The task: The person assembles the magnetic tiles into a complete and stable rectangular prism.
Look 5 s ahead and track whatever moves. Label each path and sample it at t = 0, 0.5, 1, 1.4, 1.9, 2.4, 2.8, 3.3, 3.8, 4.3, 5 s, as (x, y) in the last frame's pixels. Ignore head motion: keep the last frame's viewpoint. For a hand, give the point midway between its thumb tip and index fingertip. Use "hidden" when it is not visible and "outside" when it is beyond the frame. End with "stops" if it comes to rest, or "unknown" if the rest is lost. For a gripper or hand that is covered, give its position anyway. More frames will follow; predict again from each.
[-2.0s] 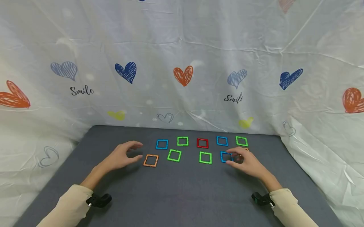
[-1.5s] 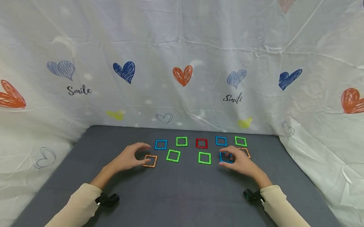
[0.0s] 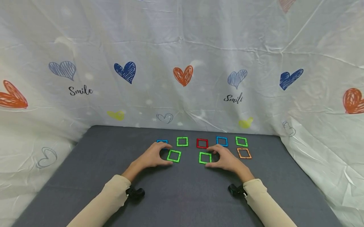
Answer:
green square magnetic tile: (174, 156) (174, 156) (174, 156) (174, 156) (172, 155) (175, 155) (177, 157) (181, 157) stops
green square magnetic tile: (205, 158) (205, 158) (205, 158) (205, 158) (206, 157) (203, 156) (200, 156) (197, 157) stops
left hand: (171, 156) (172, 156) (173, 156) (173, 156) (171, 156) (174, 156) (176, 156) (180, 156) (182, 157) (182, 158) (169, 158)
right hand: (205, 159) (204, 159) (203, 159) (204, 159) (205, 158) (202, 158) (198, 158) (195, 158) stops

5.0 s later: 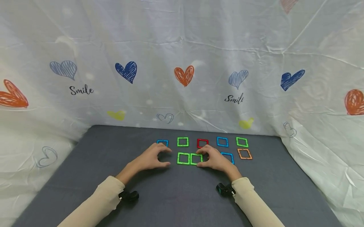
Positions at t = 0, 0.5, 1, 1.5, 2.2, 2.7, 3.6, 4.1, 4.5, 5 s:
orange square magnetic tile: (150, 159) (150, 159) (150, 159) (150, 159) (151, 161) (151, 161) (150, 160) (149, 156) (149, 154) (151, 152)
left hand: (170, 158) (158, 159) (149, 159) (146, 160) (147, 160) (149, 160) (149, 160) (147, 157) (147, 155) (149, 152)

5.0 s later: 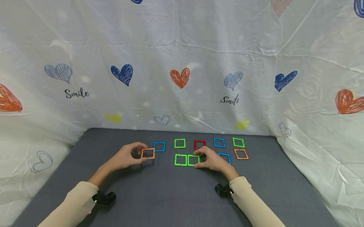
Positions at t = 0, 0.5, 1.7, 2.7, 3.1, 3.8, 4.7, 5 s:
orange square magnetic tile: (148, 154) (150, 153) (159, 155) (168, 156) (170, 156) stops
left hand: (146, 155) (149, 153) (158, 154) (169, 155) (170, 155) stops

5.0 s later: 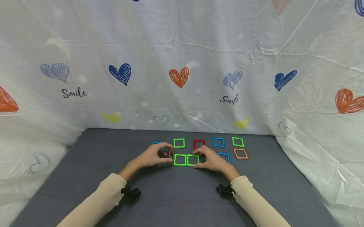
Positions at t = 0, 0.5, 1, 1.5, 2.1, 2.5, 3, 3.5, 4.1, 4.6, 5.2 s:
blue square magnetic tile: (224, 158) (224, 158) (224, 158) (224, 158) (224, 158) (224, 158) (224, 158) (224, 158) (223, 158) (224, 158) (220, 152)
right hand: (192, 161) (204, 157) (220, 160) (230, 163) (227, 163) (223, 163) (222, 163) (223, 163) (223, 164) (223, 163) (221, 157)

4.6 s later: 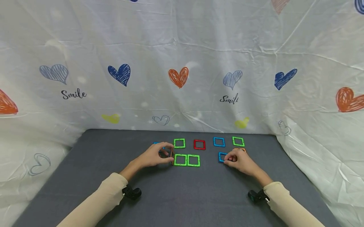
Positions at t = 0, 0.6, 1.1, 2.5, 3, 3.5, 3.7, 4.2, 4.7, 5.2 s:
blue square magnetic tile: (224, 158) (220, 152) (211, 157) (205, 159) (198, 161) (193, 162) (192, 161) (189, 162) (186, 164) (182, 163)
right hand: (224, 163) (221, 156) (213, 153) (208, 157) (202, 159) (197, 160) (195, 160) (192, 160) (189, 162) (184, 162)

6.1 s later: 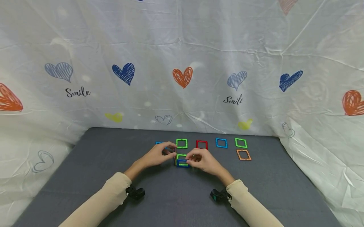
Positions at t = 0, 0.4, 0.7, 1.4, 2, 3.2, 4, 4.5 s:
right hand: (185, 162) (185, 161) (185, 161) (184, 162) (192, 158) (226, 161) (244, 157) (247, 159)

